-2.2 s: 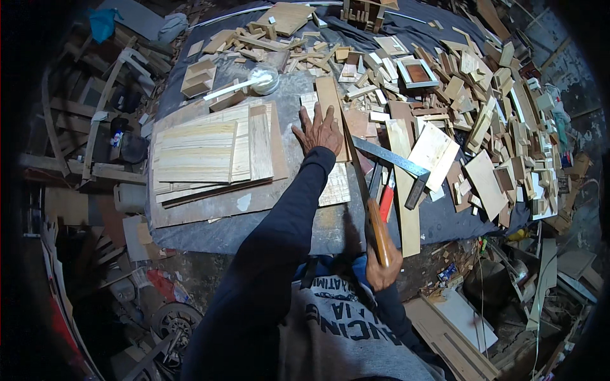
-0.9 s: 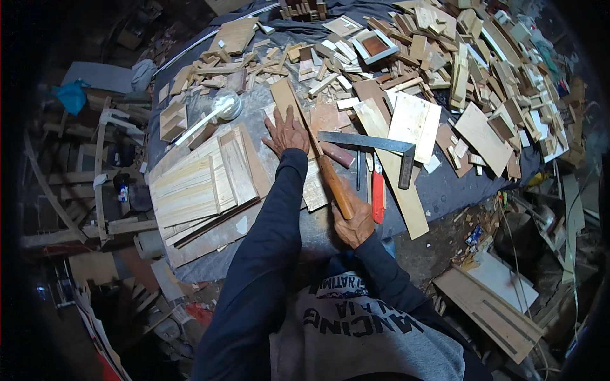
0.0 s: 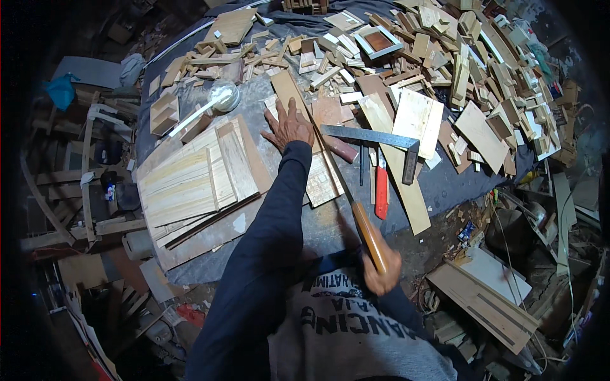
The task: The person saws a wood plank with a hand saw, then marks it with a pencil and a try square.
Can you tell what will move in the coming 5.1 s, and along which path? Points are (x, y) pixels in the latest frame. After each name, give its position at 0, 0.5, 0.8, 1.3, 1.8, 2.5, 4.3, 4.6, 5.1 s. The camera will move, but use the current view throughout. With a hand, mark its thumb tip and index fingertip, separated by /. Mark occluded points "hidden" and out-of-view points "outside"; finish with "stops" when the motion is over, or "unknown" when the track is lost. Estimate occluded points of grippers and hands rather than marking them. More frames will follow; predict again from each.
hand saw with wooden handle: (343, 186) (350, 192) (335, 164) (350, 192) (338, 151) (340, 166) (346, 172) (347, 183) (335, 149)
right hand: (367, 249)/(370, 222) (369, 247)/(372, 220) (359, 229)/(361, 202) (369, 247)/(372, 222) (360, 214)/(360, 189) (362, 221)/(362, 196) (363, 220)/(365, 195) (369, 232)/(371, 210) (361, 213)/(359, 188)

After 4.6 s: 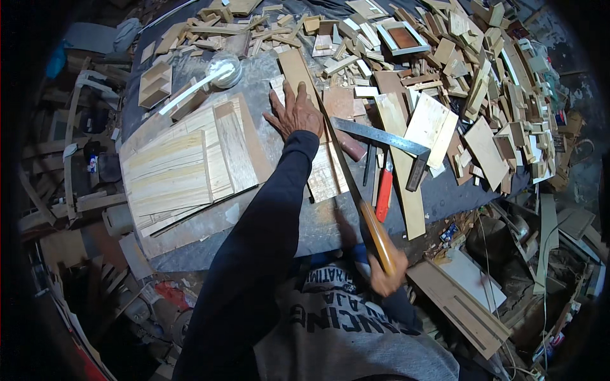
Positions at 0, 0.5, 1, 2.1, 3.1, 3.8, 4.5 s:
hand saw with wooden handle: (352, 184) (342, 145) (359, 195) (357, 201) (347, 187) (337, 140) (352, 148)
right hand: (369, 237)/(374, 216) (361, 215)/(363, 190) (370, 250)/(375, 225) (371, 255)/(376, 231) (361, 241)/(372, 217) (354, 201)/(363, 173) (369, 226)/(371, 199)

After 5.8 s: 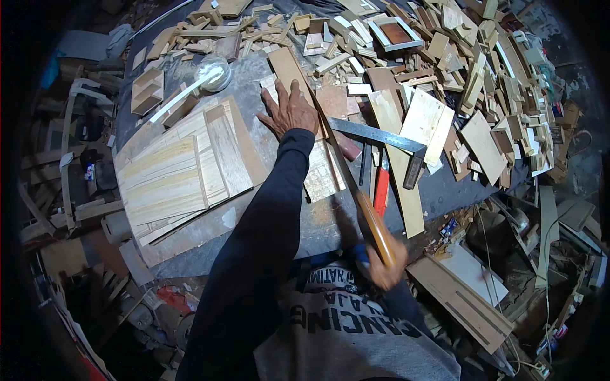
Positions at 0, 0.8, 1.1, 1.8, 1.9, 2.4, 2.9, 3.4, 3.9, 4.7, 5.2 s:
hand saw with wooden handle: (347, 176) (341, 134) (348, 159) (350, 173) (340, 143) (350, 183) (372, 223) (407, 190) (410, 162) (393, 158) (365, 177)
narrow wood plank: (295, 90) (303, 88) (301, 88) (296, 89) (299, 89) (295, 90) (299, 87) (299, 89) (299, 85) (283, 69) (287, 77)
right hand: (370, 234)/(372, 207) (361, 210)/(364, 184) (365, 215)/(368, 193) (370, 229)/(374, 203) (360, 212)/(361, 185) (366, 238)/(369, 209) (389, 294)/(396, 274) (419, 255)/(428, 231) (430, 225)/(437, 201) (410, 232)/(421, 203) (391, 261)/(399, 233)

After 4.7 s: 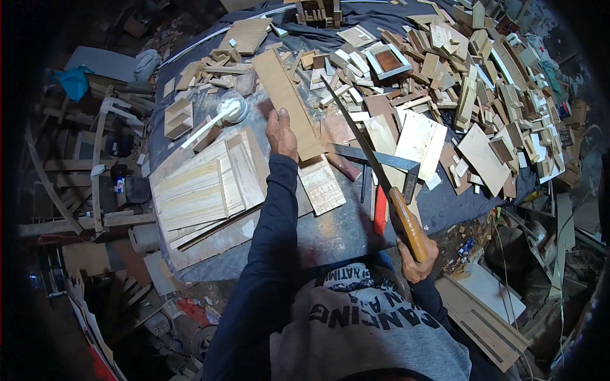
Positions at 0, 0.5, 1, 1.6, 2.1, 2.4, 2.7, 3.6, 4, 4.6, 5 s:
hand saw with wooden handle: (381, 175) (341, 191) (359, 196) (391, 204) (383, 214) (376, 223) (377, 227) (378, 248) (393, 238) (412, 220) (413, 198)
narrow wood plank: (287, 105) (293, 110) (295, 117) (301, 134) (288, 143) (301, 145) (305, 144) (318, 144) (312, 147) (309, 142) (302, 140)
left hand: (281, 110)/(287, 108) (283, 113)/(292, 118) (280, 112)/(292, 118) (291, 124)/(309, 126) (292, 141)/(279, 149) (292, 145)/(281, 149) (305, 150)/(289, 144) (310, 118)/(288, 104) (307, 128)/(288, 111) (313, 153)/(306, 133) (311, 136)/(294, 133)
right hand: (401, 241)/(409, 214) (383, 268)/(387, 241) (387, 264)/(393, 238) (405, 264)/(413, 240) (400, 265)/(406, 243) (399, 269)/(403, 246) (398, 272)/(405, 250) (403, 294)/(407, 274) (411, 291)/(418, 271) (421, 273)/(433, 252) (421, 236)/(431, 215)

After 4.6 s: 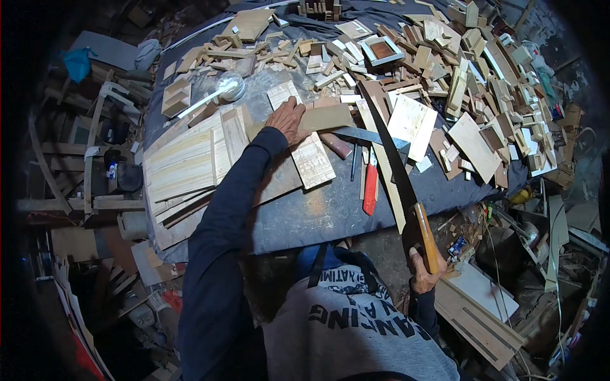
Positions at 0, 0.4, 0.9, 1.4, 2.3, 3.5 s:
hand saw with wooden handle: (403, 186) (404, 165) (402, 134) (408, 128) (405, 117) (405, 117)
narrow wood plank: (303, 121) (297, 117) (288, 153) (291, 151) (288, 157) (313, 159)
black pencil: (354, 162) (354, 162) (354, 162) (354, 162) (354, 162) (374, 115)
left hand: (306, 132)/(300, 111) (305, 113)/(289, 111) (276, 139)/(301, 133) (287, 141)/(307, 136) (287, 149)/(306, 145) (314, 152)/(334, 153)
right hand: (413, 253)/(425, 231) (413, 214)/(422, 192) (419, 196)/(425, 160) (420, 195)/(431, 163) (352, 194)/(363, 192) (369, 124)/(369, 109)

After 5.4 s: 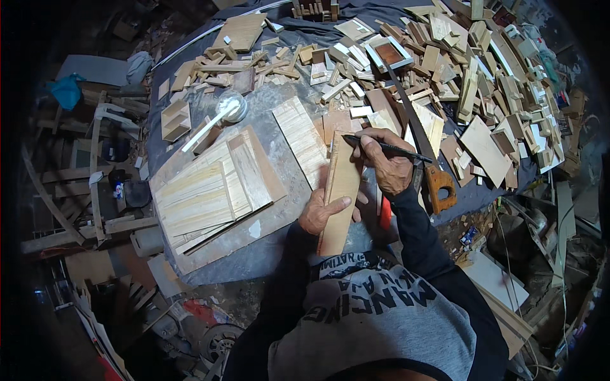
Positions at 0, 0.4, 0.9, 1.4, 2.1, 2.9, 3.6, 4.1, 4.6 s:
narrow wood plank: (340, 190) (341, 190) (340, 189) (343, 193) (345, 193) (346, 170) (338, 183) (348, 180) (342, 176)
black pencil: (388, 148) (388, 147) (390, 146) (409, 136) (405, 139) (406, 158) (383, 170) (435, 173) (427, 182)
left hand: (350, 196)/(361, 197) (351, 195)/(361, 197) (350, 195)/(361, 196) (351, 207)/(359, 193) (352, 209)/(361, 203) (350, 194)/(355, 185) (345, 190)/(334, 163) (341, 187)/(339, 171) (339, 185)/(335, 172)
right hand: (366, 137)/(360, 135) (365, 138)/(359, 132) (368, 137)/(362, 134) (381, 131)/(374, 140) (376, 137)/(373, 144) (386, 138)/(380, 131) (360, 157)/(359, 144) (428, 161)/(416, 138) (399, 178)/(399, 162)

